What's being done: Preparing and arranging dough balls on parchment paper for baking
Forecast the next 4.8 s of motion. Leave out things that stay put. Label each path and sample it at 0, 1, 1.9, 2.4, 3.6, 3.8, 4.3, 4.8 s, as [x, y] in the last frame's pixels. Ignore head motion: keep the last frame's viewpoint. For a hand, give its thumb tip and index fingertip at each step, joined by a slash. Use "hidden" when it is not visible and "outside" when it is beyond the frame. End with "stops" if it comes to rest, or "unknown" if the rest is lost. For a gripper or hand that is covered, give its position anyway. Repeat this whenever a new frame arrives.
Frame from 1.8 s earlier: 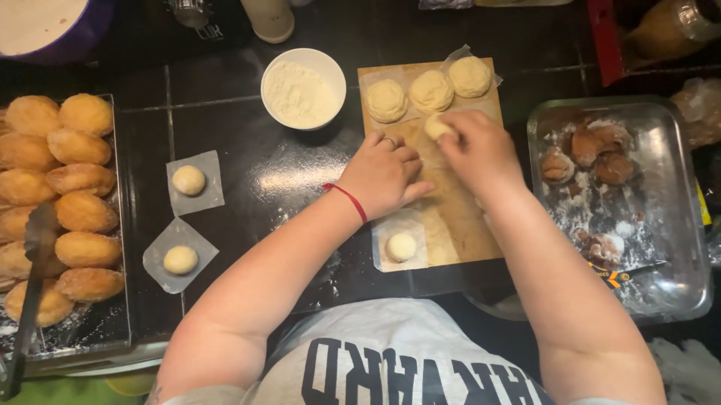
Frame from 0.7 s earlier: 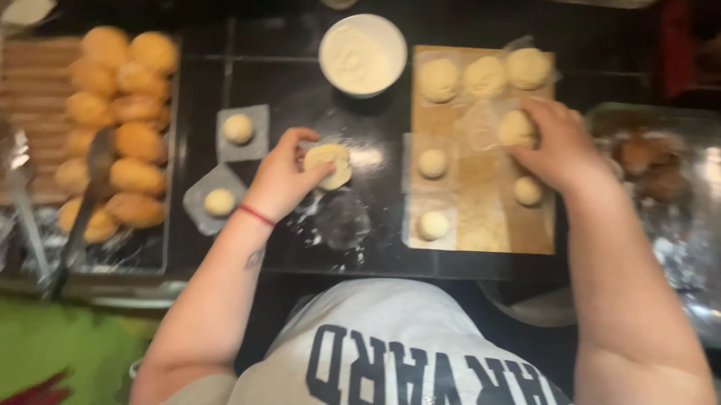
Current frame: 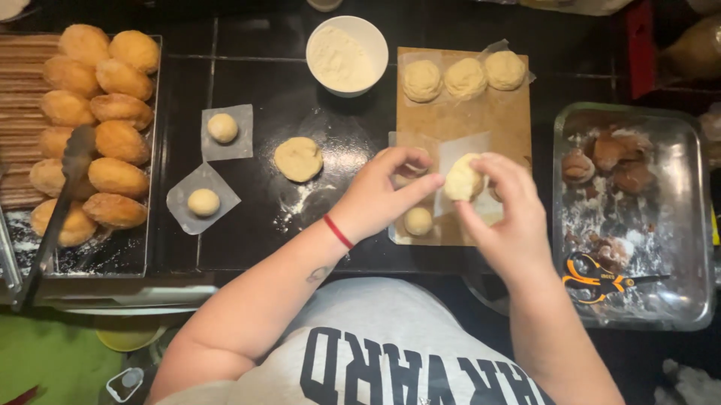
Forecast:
pale dough piece: [464, 179] [526, 260] [318, 196] [318, 196] [318, 196] [318, 196] [314, 200] [289, 236]
white parchment square: [455, 154] [476, 203] [466, 202] [460, 192] [461, 207] stops
left hand: [439, 182]/[430, 166] [476, 223]/[477, 180] [425, 259]/[428, 228] [454, 286]/[447, 230] [460, 303]/[458, 247] [426, 300]/[421, 281] [237, 260]/[246, 256] [215, 248]/[225, 247]
right hand: [459, 201]/[475, 163] [540, 286]/[549, 250] [476, 249]/[466, 218] [466, 219]/[460, 189] [479, 237]/[474, 202] [412, 242]/[398, 212] [337, 235]/[324, 218] [296, 251]/[285, 242]

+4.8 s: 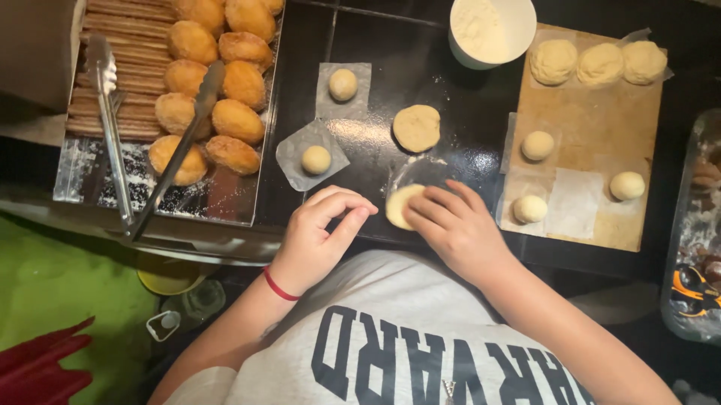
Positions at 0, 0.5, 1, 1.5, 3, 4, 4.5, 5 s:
pale dough piece: [406, 206] [444, 207] [434, 203] [417, 211] [425, 220] [445, 216] [428, 230] [432, 224]
left hand: [366, 208]/[374, 209] [427, 207]/[427, 173] [422, 193]/[432, 184] [425, 210]/[436, 179] [434, 217]/[445, 187] [439, 219]/[438, 198] [428, 220]/[442, 199] [436, 211]/[446, 209]
right hand: [415, 222]/[406, 212] [469, 209]/[467, 192] [429, 230]/[446, 206] [420, 242]/[436, 214] [424, 248]/[442, 214] [455, 241]/[466, 222] [430, 263]/[445, 232] [433, 257]/[458, 226]

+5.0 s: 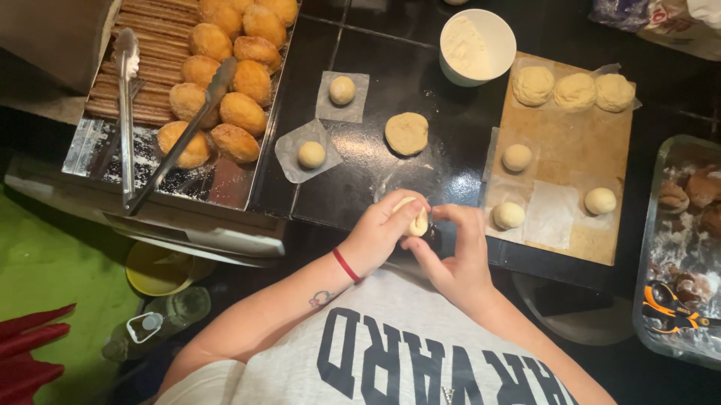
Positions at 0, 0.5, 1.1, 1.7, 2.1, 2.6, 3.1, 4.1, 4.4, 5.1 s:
flattened dough piece: [407, 133] [407, 133] [407, 133] [407, 133] [407, 133] [407, 133] [407, 133] [407, 133] [412, 126] [409, 112]
pale dough piece: [413, 217] [406, 218] [397, 217] [398, 209] [398, 232] [423, 205] [424, 205] [425, 205] hidden hidden
left hand: [417, 202]/[427, 203] [412, 194]/[426, 205] [410, 192]/[419, 213] [388, 205]/[427, 169] [420, 220]/[438, 221] [329, 190]/[351, 152] [316, 200]/[339, 181] [381, 181]/[384, 169] [395, 145]/[398, 138] [373, 148]/[386, 120]
right hand: [411, 241]/[434, 212] [404, 235]/[424, 209] [417, 220]/[437, 190] [411, 220]/[403, 199] [420, 220]/[388, 227] [423, 216]/[423, 191] [422, 210]/[421, 190] [413, 209]/[434, 184] [377, 210]/[384, 180] [365, 166]/[371, 141]

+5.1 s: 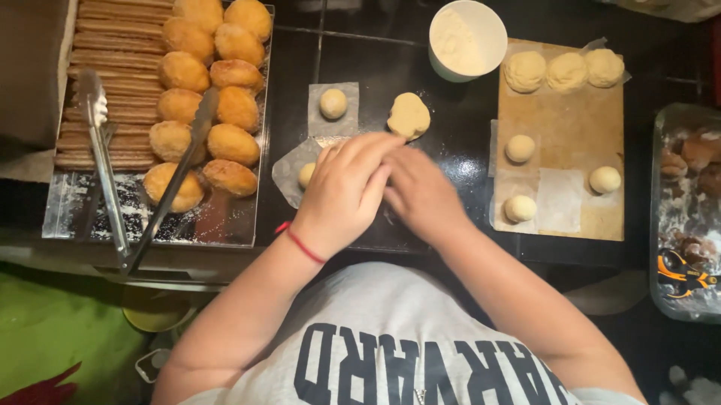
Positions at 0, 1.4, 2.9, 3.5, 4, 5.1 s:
pale dough piece: hidden hidden hidden [415, 216] [398, 197] hidden
left hand: [390, 171]/[401, 141] [385, 245]/[394, 231] [439, 204]/[441, 176] [415, 222]/[424, 188] [404, 196]/[398, 157] [450, 199]/[441, 168]
right hand: [377, 184]/[379, 157] [384, 248]/[378, 211] [627, 315]/[640, 291] [666, 322]/[684, 303] [686, 332]/[704, 313] [645, 287]/[655, 264]

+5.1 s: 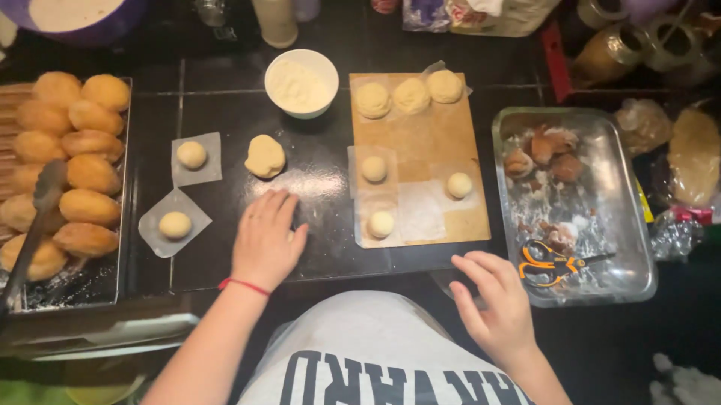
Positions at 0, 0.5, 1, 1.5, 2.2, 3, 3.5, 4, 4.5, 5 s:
left hand: [305, 226]/[295, 198] [328, 233]/[324, 206] [306, 253]/[310, 236] [289, 273]/[295, 251] [310, 266]/[310, 238] [340, 243]/[342, 218] [335, 249]/[337, 223] [306, 273]/[326, 253] [288, 267]/[300, 233] [294, 228]/[284, 205]
right hand: [458, 283]/[459, 259] [425, 167]/[423, 159] [418, 153]/[420, 156] [409, 153]/[411, 147] [445, 216]/[442, 206] [468, 236]/[468, 229] [473, 246]/[472, 239] [475, 255]/[474, 249] [474, 261]/[472, 254] [470, 264]/[468, 258]

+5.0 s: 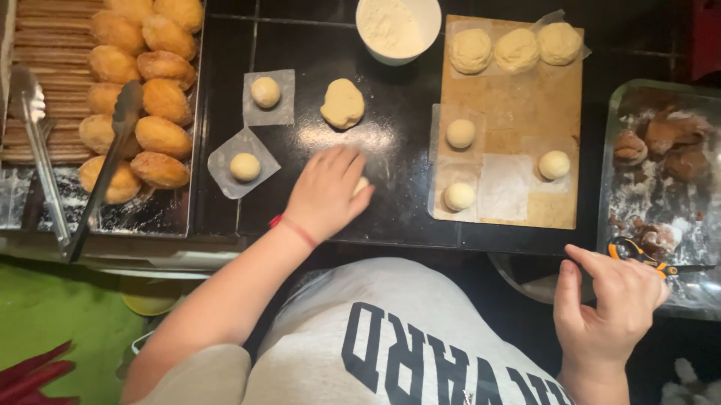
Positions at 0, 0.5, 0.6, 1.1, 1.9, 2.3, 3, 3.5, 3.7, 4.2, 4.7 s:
pale dough piece: [359, 187] [380, 192] [368, 195] [367, 209] [331, 204] [334, 201] [503, 190] stops
small round dough ball: [553, 164] [553, 164] [553, 164] [553, 164] [553, 164] [553, 164] [553, 164] [553, 161] [555, 178] [560, 197] hidden
left hand: [371, 188]/[363, 162] [405, 193]/[396, 149] [390, 202]/[376, 161] [369, 232]/[358, 189] [333, 221]/[329, 192] [335, 216]/[338, 188] [502, 199]/[515, 179] [504, 209]/[529, 167] [483, 194]/[500, 156] [441, 204]/[448, 173] [382, 226]/[383, 199]
right hand: [574, 258]/[574, 252] [560, 255]/[558, 248] [560, 256]/[558, 248] [543, 241]/[542, 235] [537, 239]/[533, 234] [553, 253]/[552, 247] [601, 252]/[610, 234] [562, 177]/[566, 148] [565, 191]/[570, 165] [564, 180]/[573, 151] [498, 120]/[505, 115]

